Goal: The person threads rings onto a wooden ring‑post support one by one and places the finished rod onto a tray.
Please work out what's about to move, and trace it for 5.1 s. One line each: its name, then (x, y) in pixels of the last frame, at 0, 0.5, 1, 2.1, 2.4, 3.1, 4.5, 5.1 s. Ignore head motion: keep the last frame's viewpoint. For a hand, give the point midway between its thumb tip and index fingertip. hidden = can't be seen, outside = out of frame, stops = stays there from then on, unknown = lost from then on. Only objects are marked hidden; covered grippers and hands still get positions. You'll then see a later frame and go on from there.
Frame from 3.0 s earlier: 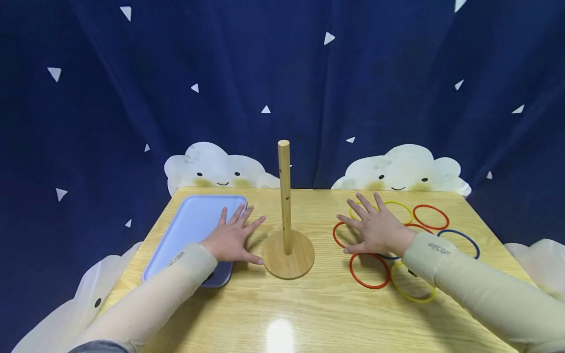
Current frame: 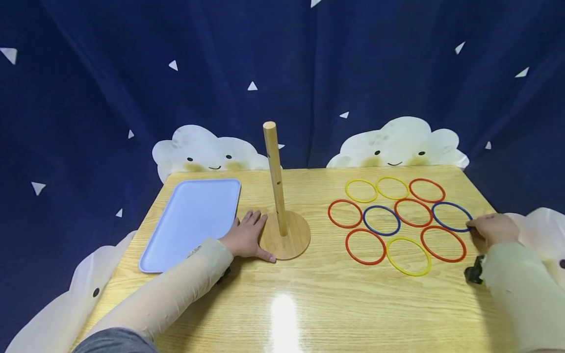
blue plastic ring: hidden hidden (445, 167) (314, 138) (292, 126) (283, 186) (287, 231) (282, 235)

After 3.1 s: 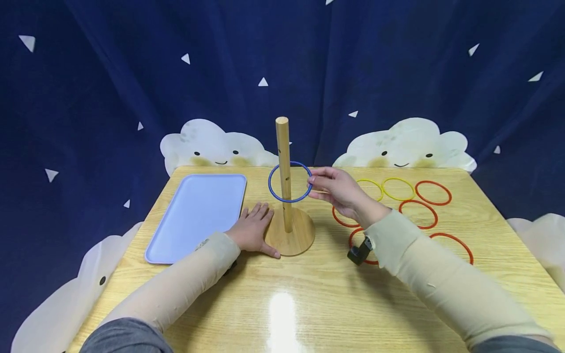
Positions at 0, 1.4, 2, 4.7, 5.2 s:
blue plastic ring: (290, 182) (292, 228) (287, 232) stops
red plastic ring: (450, 252) (450, 252) (450, 252) (450, 252) (451, 235)
right hand: (311, 177) (309, 220) (316, 214) unknown

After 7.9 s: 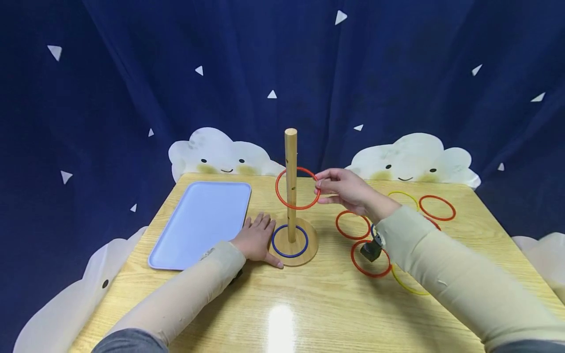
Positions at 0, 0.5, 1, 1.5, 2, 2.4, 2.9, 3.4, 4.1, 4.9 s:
red plastic ring: (298, 188) (295, 222) (296, 234) (293, 239) stops
right hand: (318, 183) (312, 214) (311, 227) (308, 229) (308, 229) (309, 229) (336, 214) (385, 213) (425, 241) (420, 256)

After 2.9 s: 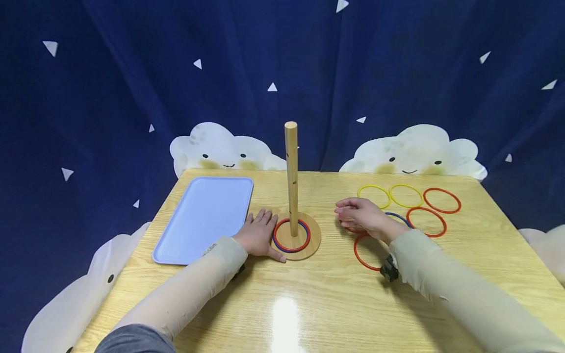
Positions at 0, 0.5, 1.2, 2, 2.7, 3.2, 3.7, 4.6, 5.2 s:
yellow plastic ring: (418, 268) (418, 268) (418, 268) (418, 268) (435, 256) (415, 217) (368, 143) (295, 160) (297, 210)
right hand: (339, 209) (389, 207) (429, 235) (424, 250) (435, 246) (426, 211) (385, 144) (318, 155) (315, 203)

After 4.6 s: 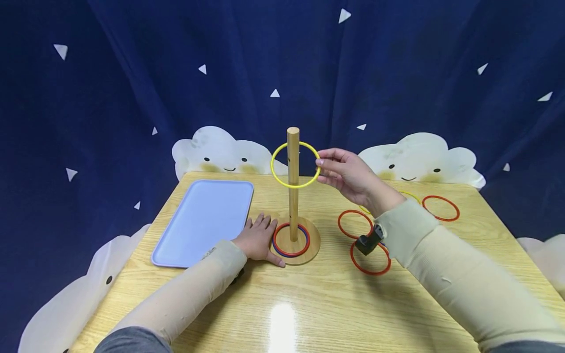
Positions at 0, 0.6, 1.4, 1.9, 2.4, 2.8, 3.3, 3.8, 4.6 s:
yellow plastic ring: (296, 165) (297, 214) (295, 236) (293, 236) (292, 242) stops
right hand: (319, 160) (315, 208) (311, 228) (309, 227) (309, 226) (329, 223) (367, 217) (391, 234) (385, 249)

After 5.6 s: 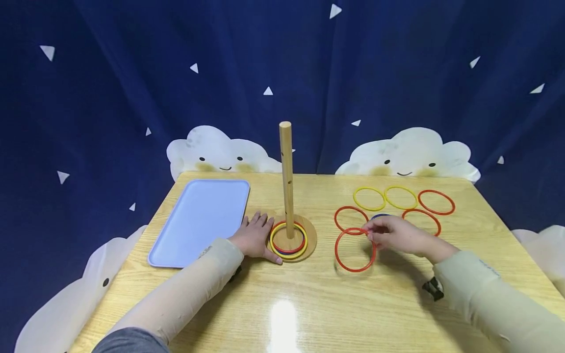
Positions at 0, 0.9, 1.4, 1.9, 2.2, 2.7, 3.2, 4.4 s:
red plastic ring: (356, 250) (299, 130) (285, 184) (288, 223) (290, 233) stops
right hand: (367, 234) (324, 130) (306, 179) (306, 214) (307, 224) (305, 229) (306, 233) (331, 215)

